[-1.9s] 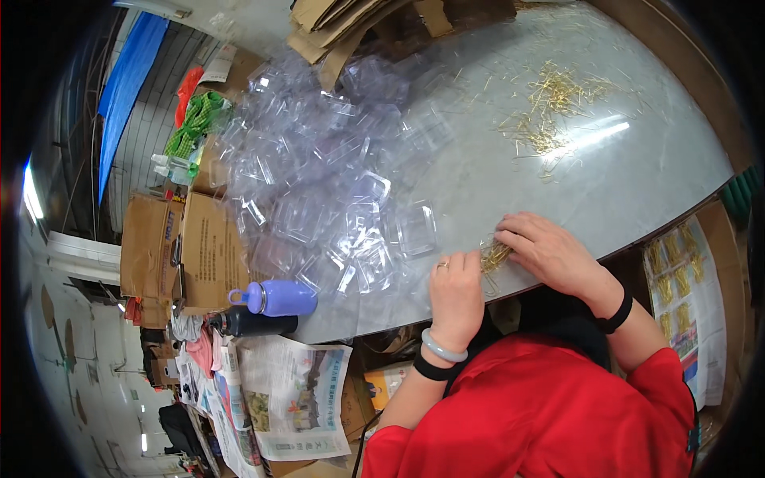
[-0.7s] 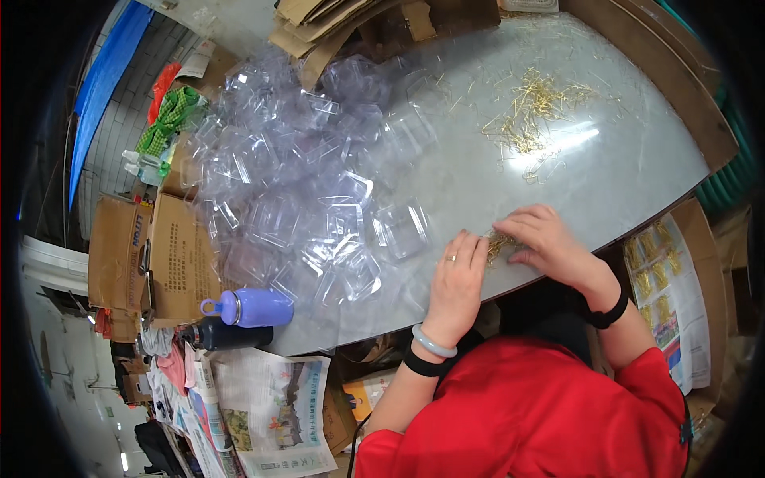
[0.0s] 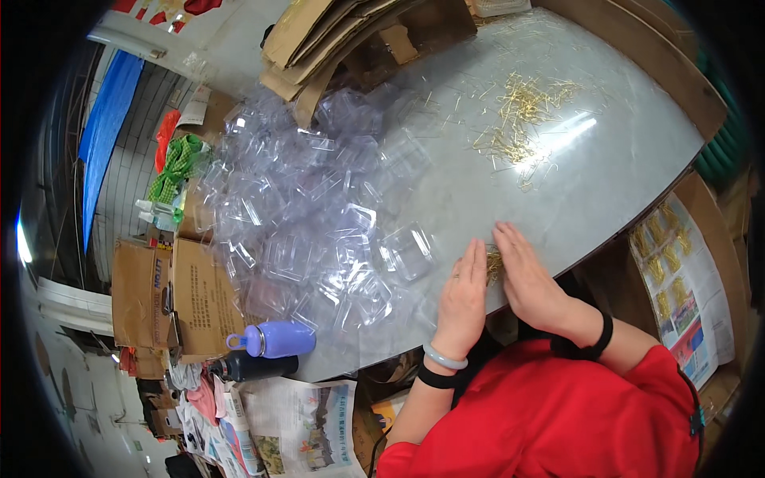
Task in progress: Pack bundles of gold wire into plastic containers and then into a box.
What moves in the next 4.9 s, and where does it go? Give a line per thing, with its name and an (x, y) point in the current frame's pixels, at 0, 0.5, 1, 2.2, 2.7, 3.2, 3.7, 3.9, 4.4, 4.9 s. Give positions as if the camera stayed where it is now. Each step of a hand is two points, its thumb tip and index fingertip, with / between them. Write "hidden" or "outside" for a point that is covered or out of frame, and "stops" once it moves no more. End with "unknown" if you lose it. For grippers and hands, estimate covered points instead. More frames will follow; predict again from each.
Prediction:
bundle of gold wire: (493, 264) (478, 271) (491, 262) (498, 255) (483, 267) (485, 261) (480, 274) (479, 286) (482, 330) (480, 280)
clear plastic container: (430, 310) (430, 310) (430, 310) (430, 310) (459, 278) (461, 282) (499, 337) (499, 329) (487, 347) (476, 286)
left hand: (480, 280)/(479, 239) (471, 279)/(463, 242) (434, 342)/(425, 337) (442, 323)/(425, 301) (443, 274)/(470, 258) (446, 291)/(469, 276) (491, 332)/(495, 316) (487, 331)/(499, 311) (484, 338)/(489, 303) (476, 300)/(446, 269)
right hand: (512, 273)/(495, 234) (494, 280)/(482, 260) (516, 268)/(502, 248) (522, 269)/(494, 240) (514, 269)/(489, 254) (518, 262)/(490, 249) (513, 271)/(482, 261) (512, 285)/(481, 276) (515, 332)/(488, 326) (503, 277)/(485, 275)

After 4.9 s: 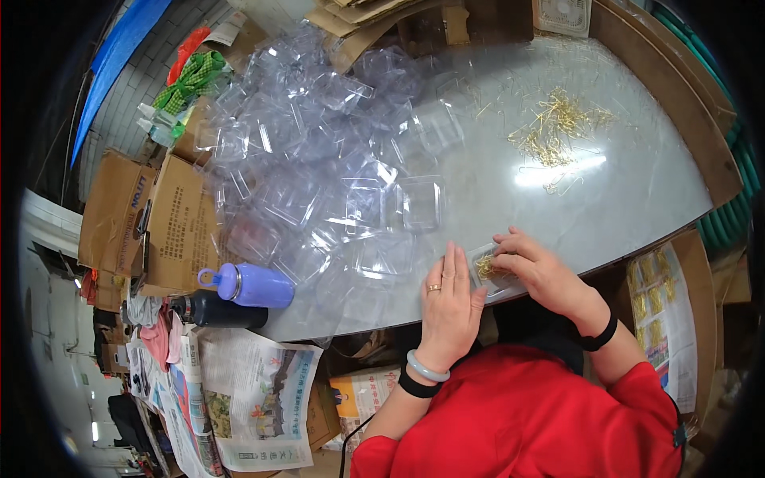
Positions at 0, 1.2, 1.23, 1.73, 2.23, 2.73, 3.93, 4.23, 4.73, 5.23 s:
bundle of gold wire: (489, 266) (505, 274) (507, 275) (507, 270) (498, 271) (500, 268) (493, 265) (496, 264) (497, 263) (500, 269)
clear plastic container: (493, 269) (508, 267) (509, 268) (509, 267) (501, 270) (501, 266) (493, 263) (494, 266) (496, 266) (500, 268)
left hand: (481, 287)/(457, 248) (500, 288)/(489, 254) (500, 288)/(490, 255) (500, 288)/(490, 255) (500, 287)/(483, 259) (500, 286)/(487, 256) (496, 289)/(483, 253) (508, 293)/(486, 250) (502, 293)/(487, 244) (485, 286)/(485, 261)
right hand: (511, 270)/(496, 263) (522, 261)/(518, 250) (520, 260)/(515, 249) (530, 261)/(532, 252) (513, 253)/(510, 248) (513, 271)/(514, 249) (507, 277)/(503, 268) (508, 273)/(509, 262) (509, 273)/(514, 267) (521, 246)/(519, 227)

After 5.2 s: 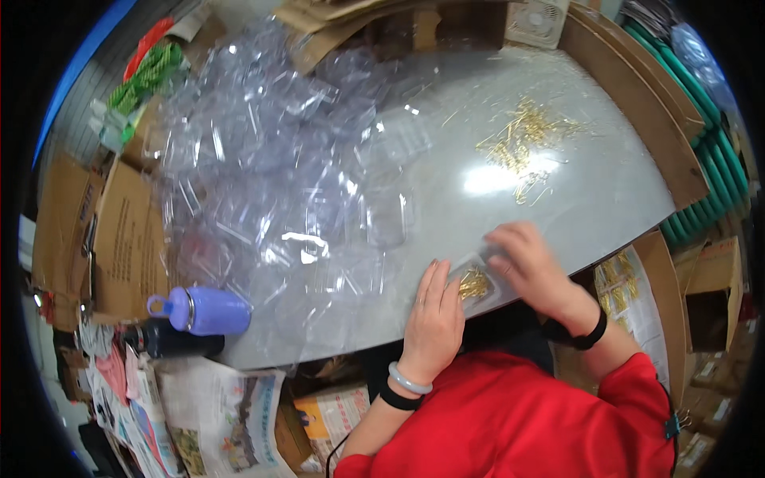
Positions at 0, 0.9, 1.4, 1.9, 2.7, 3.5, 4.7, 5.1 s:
bundle of gold wire: (473, 283) (440, 221) stops
clear plastic container: (475, 282) (441, 221) stops
bundle of gold wire: hidden (511, 199) (486, 216) (472, 264) (485, 274) (455, 289) (457, 285) (458, 281)
left hand: (456, 301)/(456, 274) (473, 332)/(476, 316) (473, 277)/(462, 244) (486, 292)/(460, 245) (481, 294)/(478, 255) (451, 307)/(445, 259) (443, 315)/(436, 262) (455, 293)/(446, 257)
right hand: (493, 259)/(491, 239) (505, 246)/(509, 207) (491, 269)/(486, 240) (486, 288)/(478, 258) (499, 270)/(491, 243) (470, 305)/(458, 265) (478, 300)/(471, 266) (473, 294)/(465, 268)

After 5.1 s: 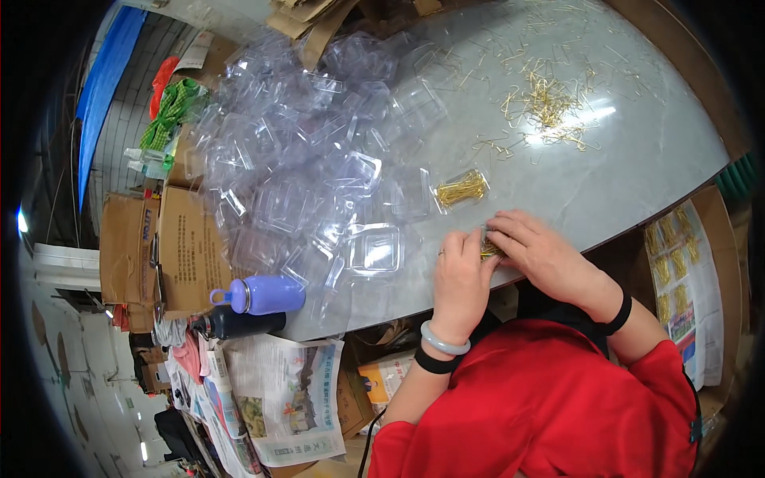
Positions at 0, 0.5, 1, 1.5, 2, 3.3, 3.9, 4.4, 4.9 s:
bundle of gold wire: (460, 189) (460, 189) (460, 189) (460, 189) (460, 189) (460, 189) (460, 189) (460, 189) (478, 217)
clear plastic container: (460, 189) (460, 189) (460, 189) (460, 189) (460, 189) (460, 189) (460, 189) (460, 189) (481, 218)
bundle of gold wire: (491, 249) (497, 247) (507, 243) (528, 230) (523, 235) (495, 236) (510, 235) (525, 220) (526, 220)
left hand: (491, 261)/(477, 224) (498, 262)/(490, 220) (505, 268)/(492, 230) (523, 258)/(511, 214) (507, 254)/(510, 222) (498, 250)/(480, 206) (501, 252)/(494, 247) (429, 215)/(435, 217) (454, 241)/(461, 242)
right hand: (507, 261)/(495, 234) (514, 270)/(502, 231) (514, 261)/(504, 221) (546, 233)/(535, 194) (532, 265)/(522, 211) (517, 257)/(499, 231) (538, 247)/(525, 225) (549, 227)/(539, 210) (549, 226)/(539, 210)

